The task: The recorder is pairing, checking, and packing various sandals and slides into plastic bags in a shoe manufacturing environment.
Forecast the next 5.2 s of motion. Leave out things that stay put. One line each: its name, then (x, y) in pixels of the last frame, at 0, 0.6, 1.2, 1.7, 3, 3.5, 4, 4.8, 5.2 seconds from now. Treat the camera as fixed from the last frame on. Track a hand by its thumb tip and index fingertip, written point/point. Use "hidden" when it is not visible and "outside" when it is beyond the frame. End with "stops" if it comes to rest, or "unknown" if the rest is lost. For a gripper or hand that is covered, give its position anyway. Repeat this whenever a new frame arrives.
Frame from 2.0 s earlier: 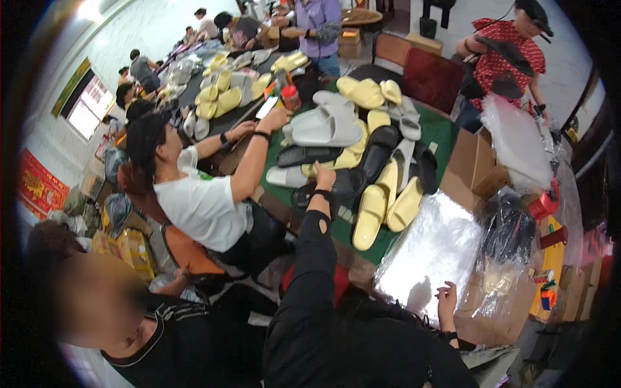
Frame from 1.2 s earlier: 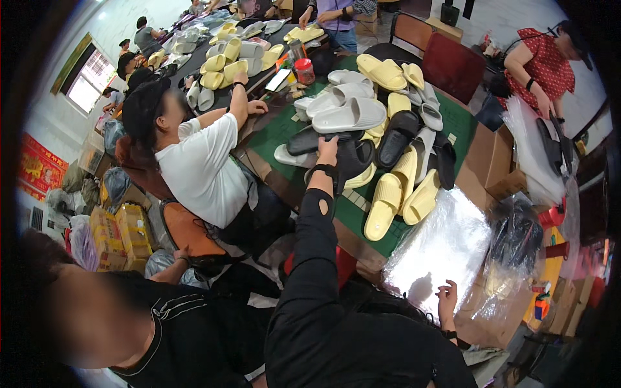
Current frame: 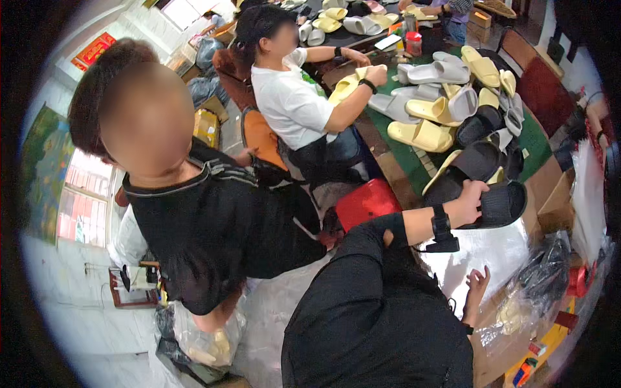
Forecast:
pair of black slides: (475, 189) (471, 254) (488, 263) (492, 268) (489, 290) (448, 331) (456, 314) (487, 282) (499, 244)
clear plastic bag: (475, 262) (475, 262) (475, 262) (475, 262) (477, 246) (479, 244) (485, 248) (488, 253) (498, 251)
left hand: (488, 188)/(484, 185) (479, 254)/(475, 251) (434, 267)/(443, 262) (435, 270)/(455, 267) (445, 268)/(460, 258) (438, 262)/(457, 254) (466, 255)/(467, 251) (464, 289)/(482, 287) (467, 300)/(482, 302)
right hand: (474, 275)/(485, 267) (478, 284)/(488, 278) (497, 286)/(509, 283) (506, 291)/(518, 288) (495, 300)/(497, 289) (455, 349)/(454, 336) (459, 330)/(460, 316) (468, 293)/(477, 289) (489, 245)/(497, 245)

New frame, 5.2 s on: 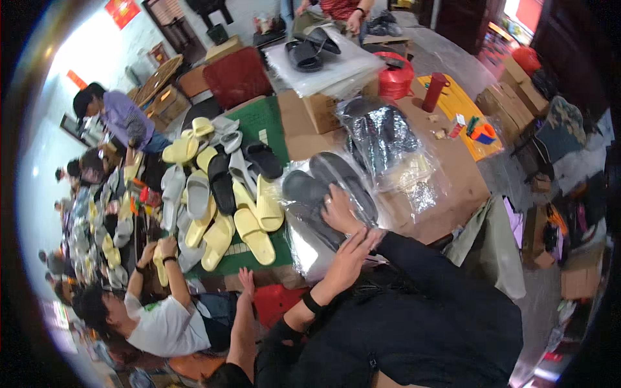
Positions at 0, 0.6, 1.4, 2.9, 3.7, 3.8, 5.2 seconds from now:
pair of black slides: (328, 194) (320, 197) (320, 197) (324, 210) (366, 129) (366, 129) (374, 144)
clear plastic bag: (330, 202) (328, 203) (328, 203) (328, 216) (372, 138) (372, 138) (378, 151)
left hand: (364, 251)/(370, 234) (272, 284)/(270, 278) (253, 288)/(243, 279) (311, 226)/(315, 223) (360, 161)/(355, 155) (361, 162)/(357, 156) (365, 250)/(357, 236)
right hand: (324, 208)/(328, 198) (428, 319)/(427, 316) (424, 339)/(427, 339) (381, 225)/(378, 234) (407, 135)/(423, 120) (408, 137)/(423, 122) (403, 152)/(400, 148)

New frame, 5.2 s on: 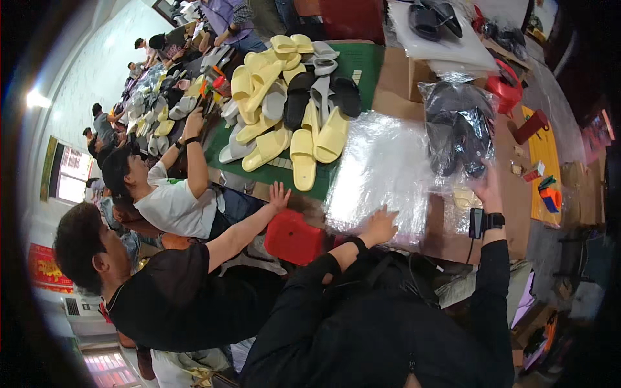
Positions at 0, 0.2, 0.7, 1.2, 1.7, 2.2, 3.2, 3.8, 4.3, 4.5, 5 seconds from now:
pair of black slides: (458, 138) (458, 132) (495, 152) (510, 266) (434, 338) (454, 297) hidden hidden hidden hidden hidden
clear plastic bag: (458, 145) (458, 142) (492, 168) (501, 282) (428, 345) (450, 302) hidden hidden hidden hidden hidden
bagged black and grey slides: hidden hidden hidden (461, 137) (461, 137) (461, 137) (477, 158) (459, 335) hidden hidden hidden
bagged pair of yellow slides: (464, 199) (464, 199) (464, 199) (464, 199) (464, 199) (464, 199) (464, 199) (464, 199) (464, 199) (472, 175) (501, 246)
large green woven sack: (461, 286) (461, 286) (461, 286) (476, 300) (486, 310) (477, 308) (452, 299) (478, 304) (479, 302) (479, 306) (472, 304)
left hand: (395, 228)/(396, 211) (388, 233)/(391, 216) (379, 251)/(387, 237) (397, 285)/(411, 276) (418, 309)/(423, 296) (419, 301)/(429, 286) (420, 303)/(426, 293) (417, 298)/(426, 287) (421, 301)/(432, 289) stops
right hand: (480, 161)/(479, 156) (472, 156)/(471, 149) (503, 195)/(500, 184) (484, 330)/(504, 324) (428, 383)/(430, 374) (470, 318)/(454, 313) (519, 165)/(509, 156) (479, 344)/(479, 336) (444, 246)/(446, 236) (450, 228)/(454, 222) (535, 304)/(540, 289)

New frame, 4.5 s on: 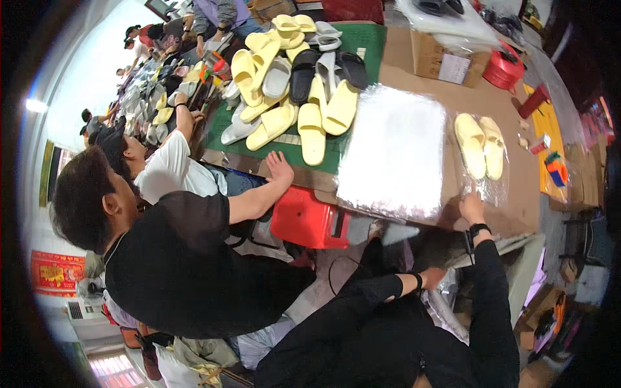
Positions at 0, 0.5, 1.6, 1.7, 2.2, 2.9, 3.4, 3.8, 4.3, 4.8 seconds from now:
bagged pair of yellow slides: (479, 146) (515, 213) (453, 288) (450, 286) hidden hidden hidden hidden hidden hidden
large green woven sack: (495, 281) (488, 277) (486, 296) (485, 295) (506, 253) stops
pair of yellow slides: (252, 70) (252, 70) (252, 70) (252, 70) (252, 70) (248, 61) (250, 76) (251, 70) (304, 57) (394, 157)
left hand: (434, 282)/(447, 264) (434, 280)/(447, 266) (429, 270)/(437, 263) (425, 265)/(433, 259) (307, 129)/(296, 124) (262, 84)/(255, 85) (265, 80)/(254, 83) (260, 68)/(257, 67) (323, 76)/(313, 63) (399, 165)/(395, 156)
right hand: (461, 201)/(464, 195) (555, 270)/(557, 255) (465, 275)/(471, 266) (464, 273)/(469, 264) (398, 212)/(397, 206) (383, 184)/(384, 181) (384, 190)/(385, 187) (395, 195)/(395, 192) (385, 125)/(392, 105) (424, 168)/(433, 153)

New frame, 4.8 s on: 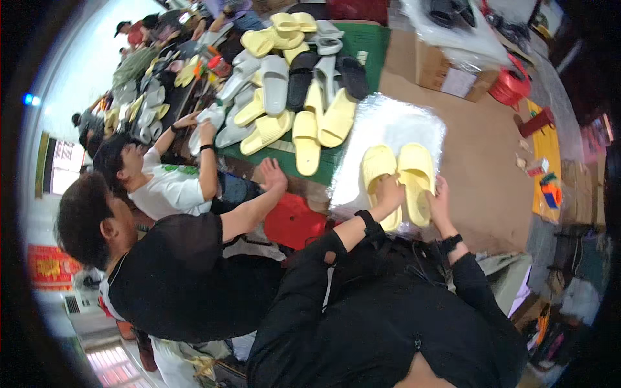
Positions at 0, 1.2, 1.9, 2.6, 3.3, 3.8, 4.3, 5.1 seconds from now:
pair of yellow slides: (399, 181) (410, 174) (406, 217) (427, 209) (437, 175) (446, 166) (472, 170) (470, 170)
clear plastic bag: (388, 155) (388, 155) (395, 153) (400, 153) (434, 175) (446, 167) (470, 180) (472, 180)
left hand: (402, 187)/(399, 177) (368, 213)/(382, 208) (377, 177)/(387, 166) (387, 187)/(401, 169) (417, 232)/(436, 224) (413, 217)/(418, 185) (433, 226)/(444, 199) (321, 132)/(320, 123)
right hand: (427, 192)/(437, 176) (420, 177)/(416, 175) (414, 226)/(410, 224) (425, 213)/(422, 208) (432, 190)/(435, 186) (437, 172)/(447, 164) (460, 178)/(468, 165) (426, 217)/(428, 213)

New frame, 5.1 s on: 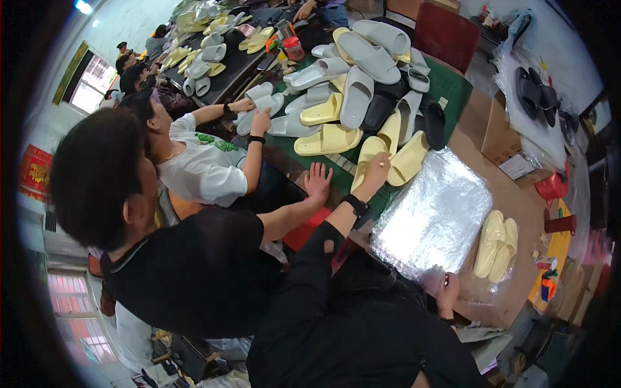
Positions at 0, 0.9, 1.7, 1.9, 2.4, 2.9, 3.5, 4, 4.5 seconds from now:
pair of yellow slides: (321, 111) (324, 124) (367, 90) (401, 111) (469, 195) (436, 234) (437, 235) (434, 233) (431, 230)
left hand: (388, 163)/(390, 154) (348, 109)/(346, 113) (339, 120)/(351, 112) (399, 106)/(404, 97) (472, 244)/(491, 222) outside outside outside (382, 248)/(390, 248)
right hand: (446, 276)/(449, 273) (429, 277)/(430, 277) (430, 247)/(431, 244) (427, 222)/(435, 207) (470, 239)/(479, 216) (461, 249)/(465, 236) (452, 246)/(460, 237) (433, 247)/(432, 242) (420, 240)/(423, 230)

